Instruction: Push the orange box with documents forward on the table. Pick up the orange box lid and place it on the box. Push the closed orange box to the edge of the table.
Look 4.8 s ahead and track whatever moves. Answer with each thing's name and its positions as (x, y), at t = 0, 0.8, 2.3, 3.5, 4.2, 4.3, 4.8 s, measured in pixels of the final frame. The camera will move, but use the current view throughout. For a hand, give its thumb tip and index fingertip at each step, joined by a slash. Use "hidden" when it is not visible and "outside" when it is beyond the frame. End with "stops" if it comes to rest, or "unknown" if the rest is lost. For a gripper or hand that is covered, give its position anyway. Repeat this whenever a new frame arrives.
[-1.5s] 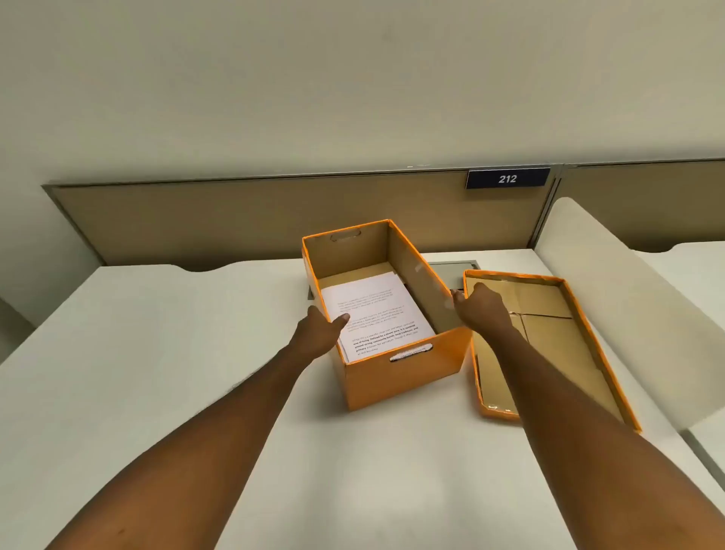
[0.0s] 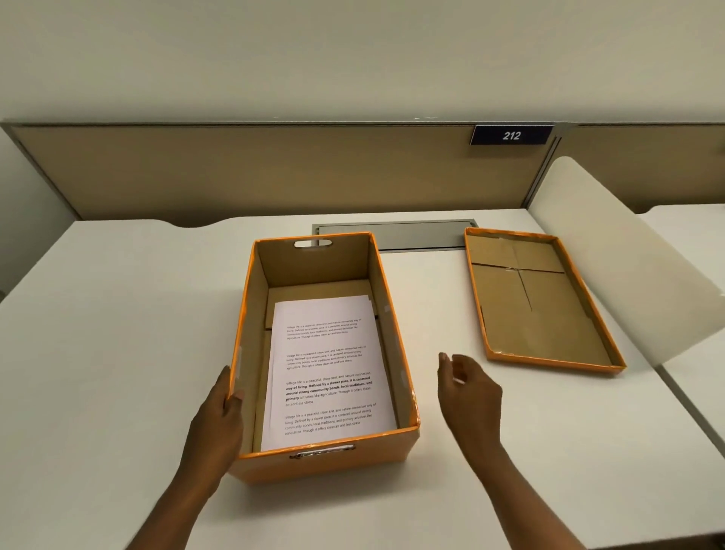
orange cardboard box with documents: (324, 357) (322, 466) stops
orange box lid: (536, 297) (539, 298) (526, 234) (328, 323) (318, 338) (317, 338) (323, 337)
left hand: (239, 388)/(228, 365) (489, 325)/(483, 321) (569, 187)/(540, 222) (274, 346)/(240, 327) (262, 348)/(233, 330) (267, 348)/(227, 317) (283, 321)/(246, 288)
right hand: (447, 358)/(454, 358) (486, 348)/(491, 352) (635, 266)/(634, 249) (385, 347)/(425, 332) (367, 350)/(408, 325) (366, 346)/(409, 323) (357, 307)/(382, 280)

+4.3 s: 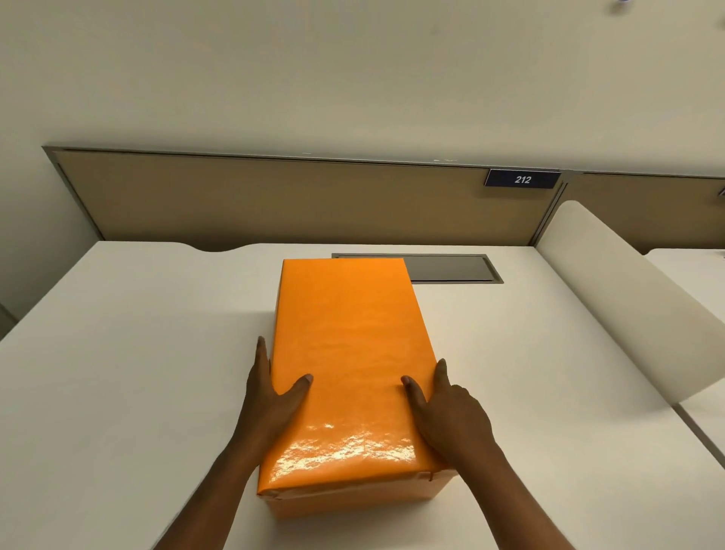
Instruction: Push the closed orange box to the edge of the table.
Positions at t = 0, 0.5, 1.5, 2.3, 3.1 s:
orange cardboard box with documents: (357, 501) (357, 501) (362, 498) (132, 381) (95, 337)
orange box lid: (349, 366) (352, 362) (359, 366) (146, 271) (106, 244)
left hand: (309, 375)/(266, 342) (323, 348)/(283, 314) (289, 373)/(280, 369) (61, 267)/(71, 259) (43, 249)/(44, 249)
right hand: (407, 375)/(444, 354) (393, 337)/(414, 311) (433, 366)/(431, 347) (209, 274)/(225, 269) (158, 244)/(183, 243)

